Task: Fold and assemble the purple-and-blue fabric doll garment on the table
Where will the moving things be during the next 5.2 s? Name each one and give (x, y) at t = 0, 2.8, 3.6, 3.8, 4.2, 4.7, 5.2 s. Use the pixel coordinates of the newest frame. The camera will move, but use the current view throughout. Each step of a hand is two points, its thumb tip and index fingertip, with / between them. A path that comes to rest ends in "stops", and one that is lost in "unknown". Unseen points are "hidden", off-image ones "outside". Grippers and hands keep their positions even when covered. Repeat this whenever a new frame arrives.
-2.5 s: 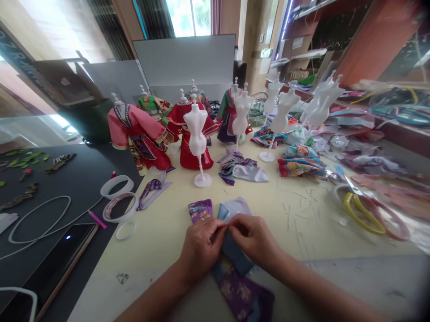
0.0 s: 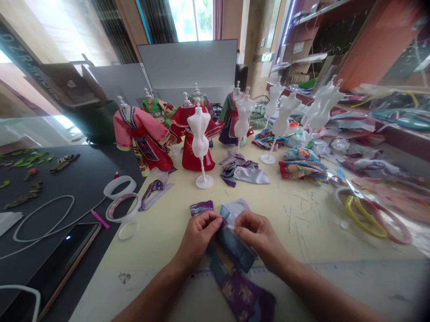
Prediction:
purple-and-blue fabric doll garment: (230, 250) (213, 283) (212, 281) (211, 278) (212, 276) (229, 276) (240, 263)
left hand: (225, 218)/(223, 226) (147, 238)/(150, 233) (144, 247)/(151, 239) (140, 243)/(144, 233) (183, 227)/(192, 225) (266, 228)/(262, 226) (229, 224)/(226, 219)
right hand: (237, 231)/(241, 236) outside (277, 287)/(265, 280) (272, 266)/(263, 260) (270, 254)/(261, 244) (254, 233)/(251, 236) (290, 239)/(288, 238)

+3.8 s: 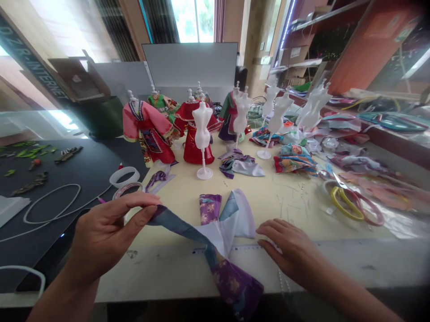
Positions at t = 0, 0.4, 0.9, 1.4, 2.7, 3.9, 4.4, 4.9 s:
purple-and-blue fabric doll garment: (212, 240) (214, 232) (228, 236) (237, 232) (196, 228) (196, 234) stops
left hand: (153, 210)/(157, 203) (191, 196)/(198, 194) (258, 199)/(255, 199) (228, 202)/(225, 199) (161, 231)/(164, 233) (178, 261)/(186, 265) (180, 265)/(184, 259) (186, 267)/(191, 259)
right hand: (264, 239)/(256, 236) (262, 224)/(254, 217) (248, 205)/(246, 208) (278, 211)/(277, 211) (238, 203)/(237, 203) (236, 215)/(234, 217) (235, 218)/(236, 211) (227, 209)/(227, 204)

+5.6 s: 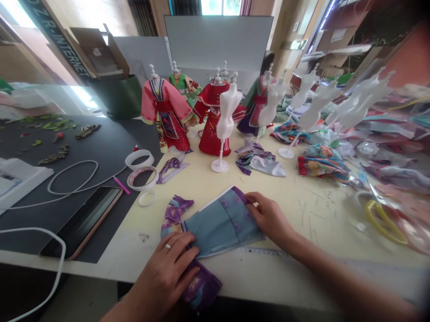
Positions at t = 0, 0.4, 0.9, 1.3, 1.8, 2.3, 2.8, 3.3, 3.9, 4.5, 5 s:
left hand: (194, 262)/(202, 252) (197, 268)/(206, 256) (198, 256)/(203, 251) (198, 261)/(203, 253) (200, 266)/(203, 253) (205, 266)/(208, 253) (205, 271)/(210, 255) (191, 261)/(202, 253) (201, 245)/(207, 238) (197, 239)/(203, 235) (194, 255)/(203, 250)
right hand: (250, 205)/(243, 200) (248, 206)/(243, 198) (251, 207)/(244, 197) (257, 205)/(249, 192) (267, 212)/(254, 213) (252, 211)/(241, 211) (256, 220)/(247, 225) (268, 218)/(257, 223) (238, 211)/(230, 214) (246, 202)/(239, 204) (264, 242)/(261, 247)

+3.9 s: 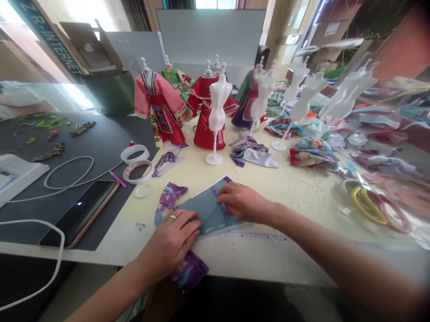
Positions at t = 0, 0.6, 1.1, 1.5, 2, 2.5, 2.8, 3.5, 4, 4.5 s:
left hand: (194, 230)/(200, 225) (191, 226)/(197, 222) (187, 240)/(196, 236) (188, 235)/(196, 236) (204, 235)/(212, 235) (240, 224)/(239, 232) (242, 225)/(241, 233) (241, 229)/(245, 229) (243, 230)/(249, 233) (245, 229)/(249, 232)
right hand: (230, 200)/(223, 202) (238, 191)/(232, 193) (254, 226)/(252, 231) (253, 223)/(254, 231) (258, 226)/(257, 232) (260, 223)/(260, 229) (260, 231)/(257, 224) (263, 231)/(256, 234) (266, 235)/(259, 237) (267, 235)/(259, 237)

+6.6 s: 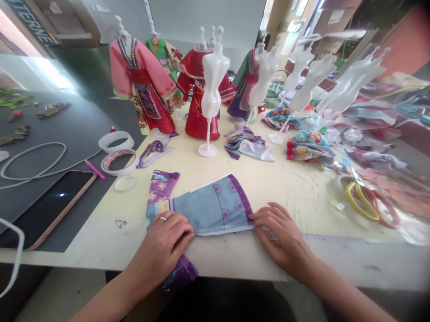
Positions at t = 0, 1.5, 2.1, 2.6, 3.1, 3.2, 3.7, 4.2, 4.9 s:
left hand: (191, 232)/(192, 237) (204, 203)/(209, 203) (228, 210)/(236, 209) (239, 217)/(240, 217) (224, 226)/(226, 233) (223, 225)/(227, 231) (226, 227)/(231, 222) (247, 246)/(249, 241) (246, 242)/(250, 238)
right hand: (260, 227)/(255, 231) (260, 232)/(254, 232) (262, 231)/(255, 232) (262, 229)/(256, 232) (262, 226)/(258, 230) (261, 225)/(258, 229) (260, 222)/(257, 225) (260, 217)/(256, 222) (260, 218)/(258, 223)

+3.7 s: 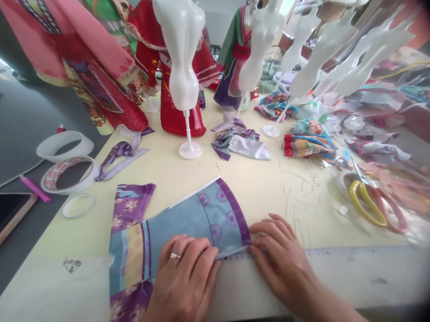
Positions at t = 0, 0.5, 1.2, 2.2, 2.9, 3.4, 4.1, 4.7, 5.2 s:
purple-and-blue fabric doll garment: (173, 229) (174, 233) (174, 234) (176, 233) (176, 232) (176, 235) (180, 235) (179, 233) (179, 231)
left hand: (214, 261)/(221, 253) (241, 286)/(244, 272) (240, 278)/(245, 266) (240, 275)/(248, 261) (241, 276)/(248, 260) (250, 307)/(245, 260) (168, 272)/(171, 265) (171, 262)/(174, 273) (172, 258)/(172, 275)
right hand: (257, 247)/(253, 252) (257, 240)/(252, 248) (256, 239)/(255, 247) (259, 237)/(256, 245) (260, 235)/(255, 231) (252, 237)/(253, 228) stops

